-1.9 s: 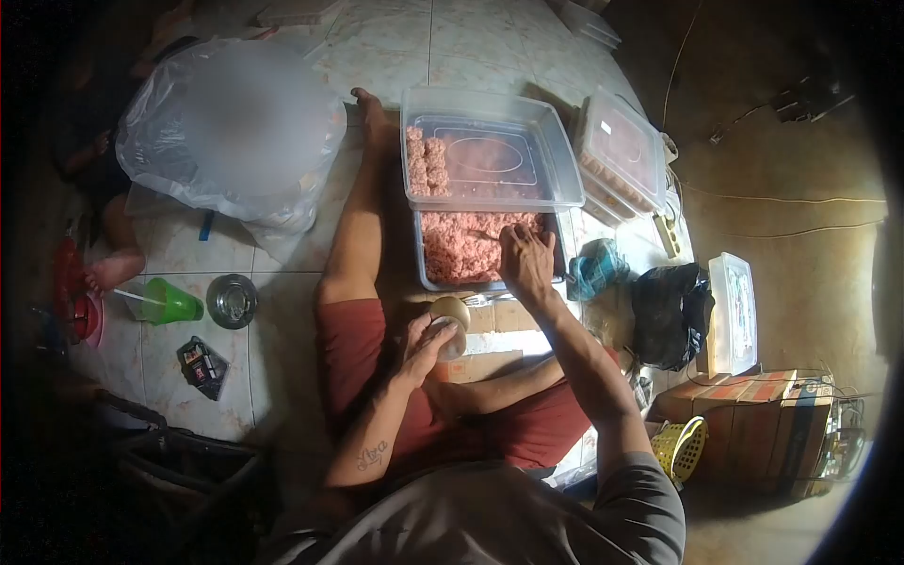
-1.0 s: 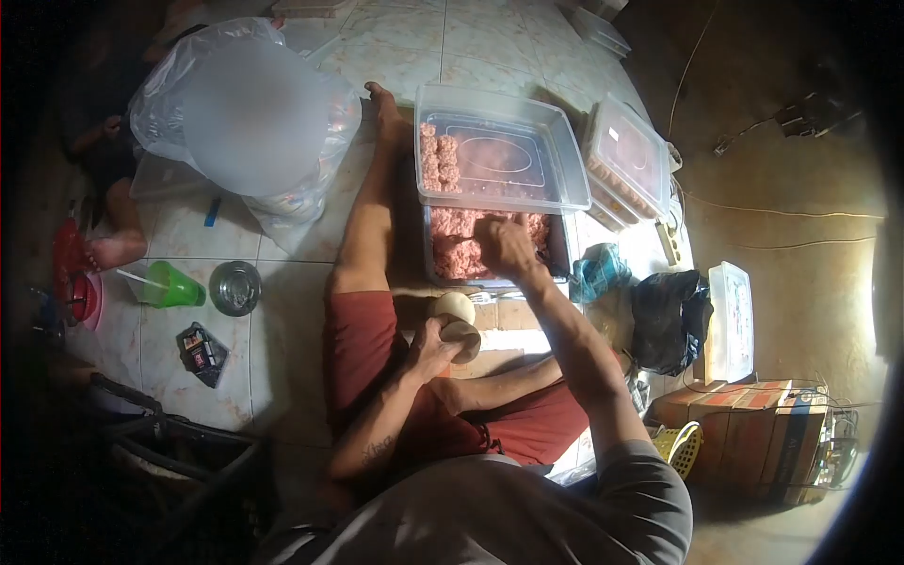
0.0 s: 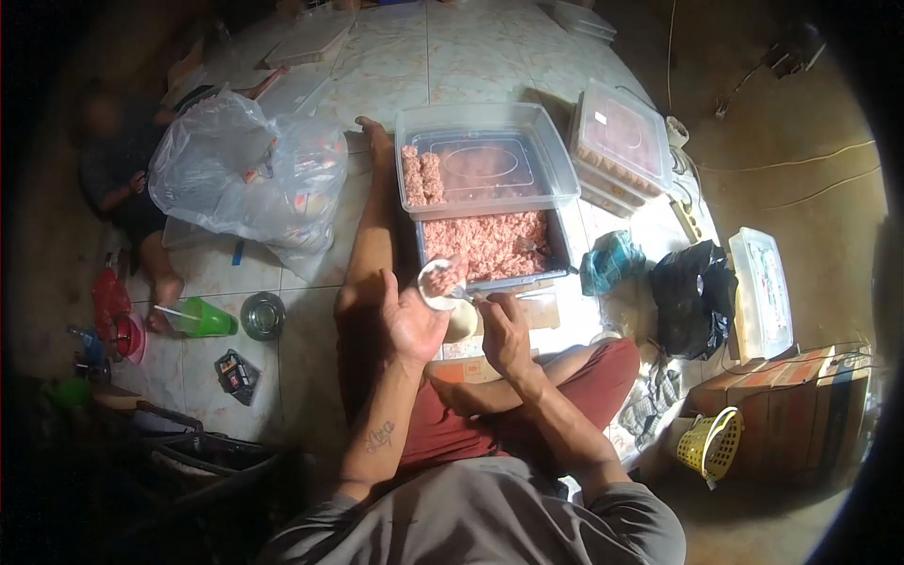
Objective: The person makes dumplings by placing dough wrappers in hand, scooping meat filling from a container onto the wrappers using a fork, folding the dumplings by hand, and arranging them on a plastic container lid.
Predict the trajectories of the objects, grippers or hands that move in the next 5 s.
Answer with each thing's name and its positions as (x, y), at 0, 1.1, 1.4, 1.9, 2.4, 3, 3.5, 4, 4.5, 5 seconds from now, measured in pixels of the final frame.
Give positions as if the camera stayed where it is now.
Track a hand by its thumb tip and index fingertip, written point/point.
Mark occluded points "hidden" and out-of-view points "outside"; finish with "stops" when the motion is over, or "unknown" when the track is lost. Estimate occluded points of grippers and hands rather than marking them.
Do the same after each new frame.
metal fork: (468, 295) (463, 319) (457, 324) (462, 346) (464, 244) (467, 264) (462, 333) (471, 324) (481, 285) (478, 316)
round dumpling wrapper: (441, 284) (434, 315) (435, 323) (424, 326) (445, 342) (429, 330) (429, 328) (425, 329) (440, 326) (437, 311)
left hand: (386, 266)/(450, 253) (392, 289)/(450, 280) (390, 294)/(439, 289) (385, 299)/(426, 292) (415, 310)/(460, 316) (393, 297)/(447, 300) (391, 296)/(448, 301) (396, 299)/(440, 301) (463, 331)/(463, 313) (474, 322)/(454, 310)
right hand: (488, 315)/(479, 297) (483, 333)/(470, 317) (493, 348)/(473, 325) (496, 352)/(475, 335) (485, 251)/(482, 249) (484, 268)/(481, 264) (498, 343)/(471, 329) (497, 335)/(485, 324) (485, 300)/(477, 294) (500, 325)/(493, 317)

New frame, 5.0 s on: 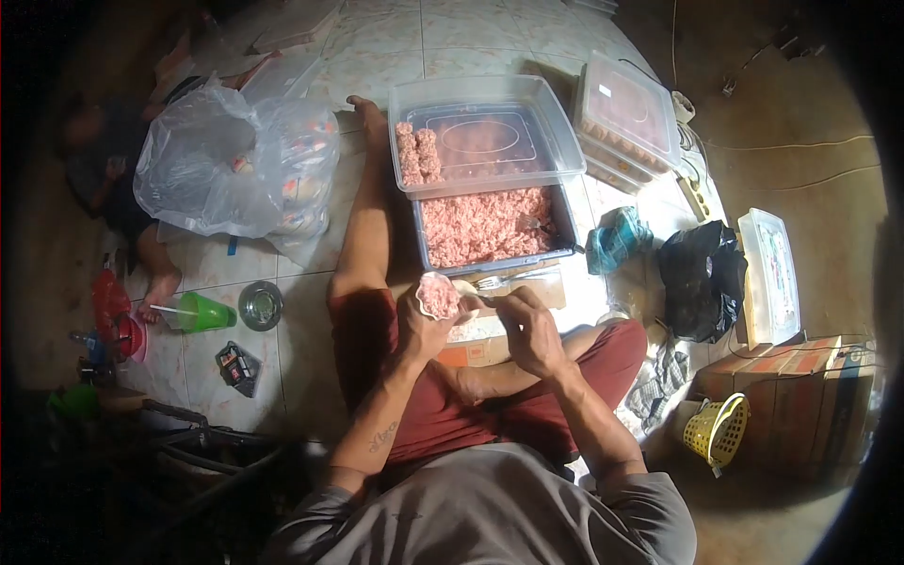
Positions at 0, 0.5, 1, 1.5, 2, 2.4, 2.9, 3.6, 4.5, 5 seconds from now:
metal fork: (482, 301) (491, 306) (535, 231) (506, 311) (499, 321) (473, 327) (482, 306) (473, 315) (457, 227) (453, 299)
round dumpling wrapper: (438, 297) (423, 285) (411, 293) (441, 291) (432, 293) (431, 297) (441, 298) (446, 304) (398, 321) (409, 299)
left hand: (478, 308)/(456, 296) (468, 282)/(440, 280) (453, 290)/(429, 292) (482, 312)/(459, 274) (476, 317)/(452, 270) (474, 323)/(451, 290) (471, 313)/(453, 299) (473, 321)/(456, 301) (435, 327)/(415, 322) (446, 309)/(425, 293)
right hand: (505, 311)/(497, 301) (496, 322)/(493, 309) (551, 271)/(550, 238) (510, 327)/(500, 332) (502, 339)/(487, 330) (473, 347)/(459, 342) (508, 331)/(504, 313) (505, 337)/(494, 321) (473, 233)/(470, 228) (480, 310)/(473, 302)

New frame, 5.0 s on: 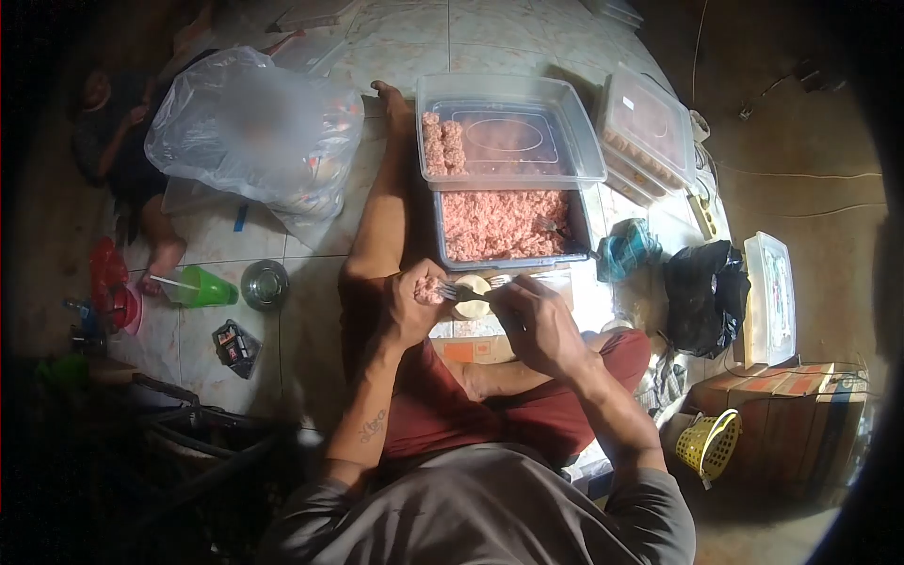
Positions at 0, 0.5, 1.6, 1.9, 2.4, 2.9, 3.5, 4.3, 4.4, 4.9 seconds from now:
metal fork: (468, 294) (463, 296) (482, 302) (531, 226) (522, 218) (522, 218) (529, 223) (486, 238) (478, 243) (485, 241)
round dumpling wrapper: (428, 290) (440, 287) (439, 286) (448, 260) (441, 112) (433, 107) stops
left hand: (466, 303)/(446, 284) (478, 291)/(455, 281) (468, 305)/(457, 284) (480, 279)/(461, 257) (415, 211)/(402, 189) (412, 206)/(404, 194) (490, 302)/(482, 286) (472, 307)/(465, 297) (472, 309)/(462, 302) (479, 295)/(477, 293)
right hand: (504, 305)/(497, 297) (506, 323)/(500, 316) (514, 320)/(514, 317) (550, 243)/(549, 239) (448, 113)/(453, 105) (433, 104)/(428, 104) (544, 217)/(546, 221) (498, 236)/(504, 233) (491, 237)/(494, 233) (496, 240)/(501, 242)

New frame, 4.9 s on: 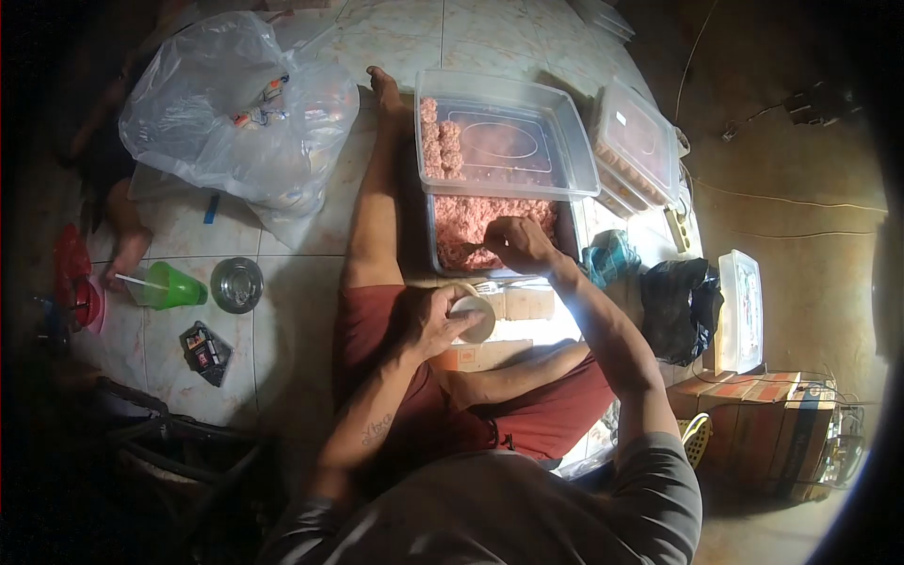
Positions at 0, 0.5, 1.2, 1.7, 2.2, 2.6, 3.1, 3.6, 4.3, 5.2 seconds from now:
metal fork: (475, 247) (512, 244) (484, 225) (467, 246) (486, 274) (479, 293) (479, 300) (477, 305) (458, 239) (468, 318)
round dumpling wrapper: (472, 319) (477, 308) (468, 318) (468, 315) (480, 271) (443, 280) (443, 294) (449, 315) (445, 317) (434, 306)
left hand: (476, 307)/(473, 304) (477, 295)/(483, 291) (464, 300)/(469, 292) (471, 302)/(478, 295) (415, 248)/(489, 248) (385, 253)/(446, 244) (398, 257)/(457, 260) (415, 265)/(475, 287) (413, 274)/(463, 296) (399, 272)/(448, 267)
right hand: (489, 248)/(493, 250) (532, 255)/(527, 249) (502, 224)/(502, 231) (480, 239)/(482, 245) (509, 297)/(505, 280) (511, 317)/(503, 299) (513, 324)/(498, 308) (530, 319)/(506, 307) (486, 239)/(470, 236) (503, 340)/(492, 328)

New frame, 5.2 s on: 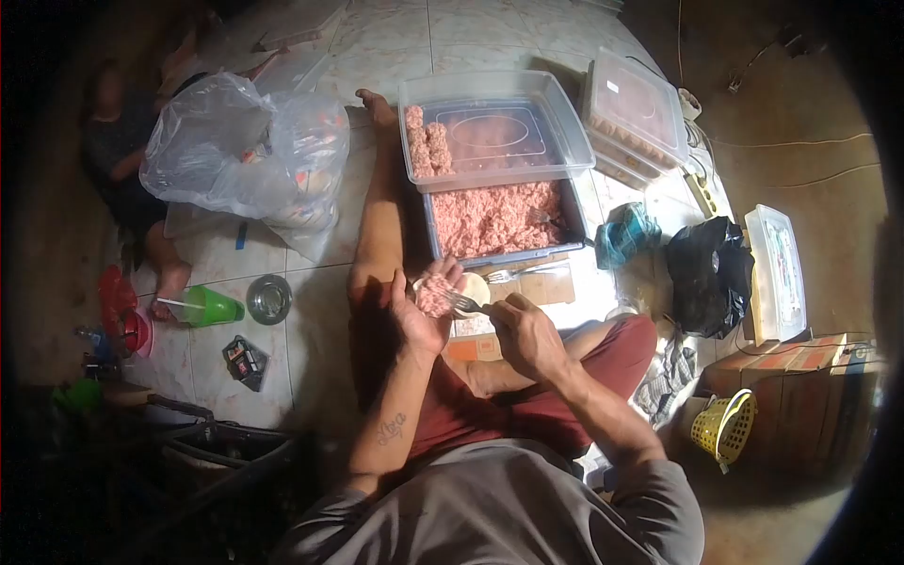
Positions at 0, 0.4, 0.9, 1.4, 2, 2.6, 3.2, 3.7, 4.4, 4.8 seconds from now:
metal fork: (470, 305) (474, 299) (466, 299) (502, 292) (491, 276) (492, 296) (476, 318) (479, 319) (480, 317) (485, 308)
round dumpling wrapper: (432, 295) (429, 284) (431, 292) (447, 290) (438, 287) (434, 282) (441, 293) (457, 300) (431, 293) (445, 294)
left hand: (395, 267)/(443, 258) (384, 262)/(429, 246) (384, 269)/(446, 254) (417, 270)/(460, 270) (465, 294)/(457, 278) (482, 295)/(457, 275) (477, 307)/(456, 284) (484, 314)/(470, 293) (477, 316)/(450, 287) (463, 305)/(457, 280)
right hand: (500, 322)/(489, 311) (510, 315)/(497, 299) (495, 320)/(484, 308) (503, 300)/(501, 290) (494, 296)/(485, 295) (499, 313)/(483, 311) (482, 332)/(472, 331) (482, 325)/(474, 323) (486, 332)/(479, 331) (514, 322)/(503, 308)

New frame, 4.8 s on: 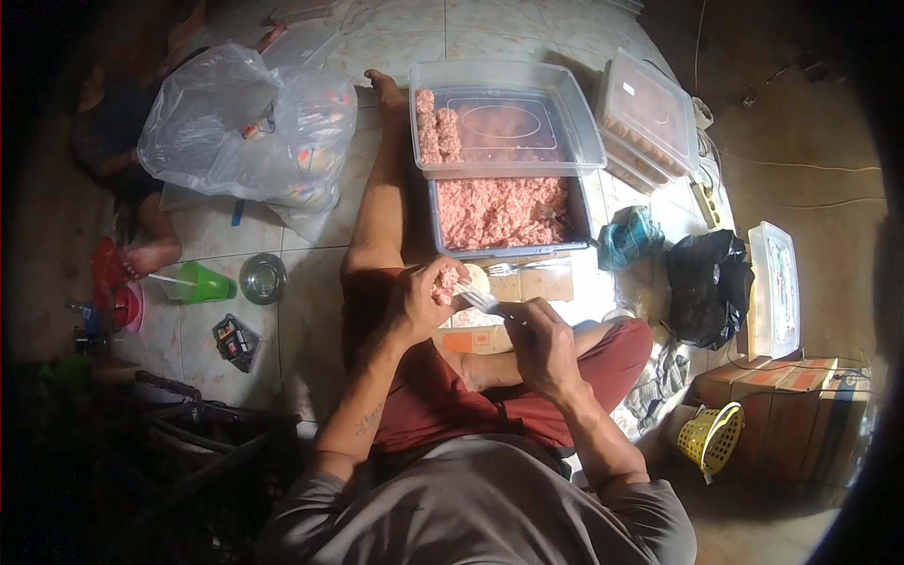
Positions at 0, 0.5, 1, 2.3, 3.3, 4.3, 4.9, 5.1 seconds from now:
metal fork: (487, 304) (518, 269) (486, 296) (478, 295) (482, 294) (527, 209) stops
round dumpling wrapper: (446, 285) (434, 282) (462, 283) (446, 282) (455, 275) (441, 114) (425, 83) (418, 80)
left hand: (463, 298)/(460, 273) (468, 306)/(454, 278) (486, 295)/(467, 282) (473, 288)/(454, 276) (482, 292)/(466, 271) (413, 220)/(412, 207) (383, 202)/(396, 200) (399, 206)/(401, 199)
right hand: (516, 320)/(506, 305) (522, 281)/(517, 285) (514, 315)/(507, 306) (497, 310)/(495, 307) (501, 311)/(499, 306) (438, 119)/(445, 110) (428, 77)/(428, 79) (452, 56)/(457, 59)

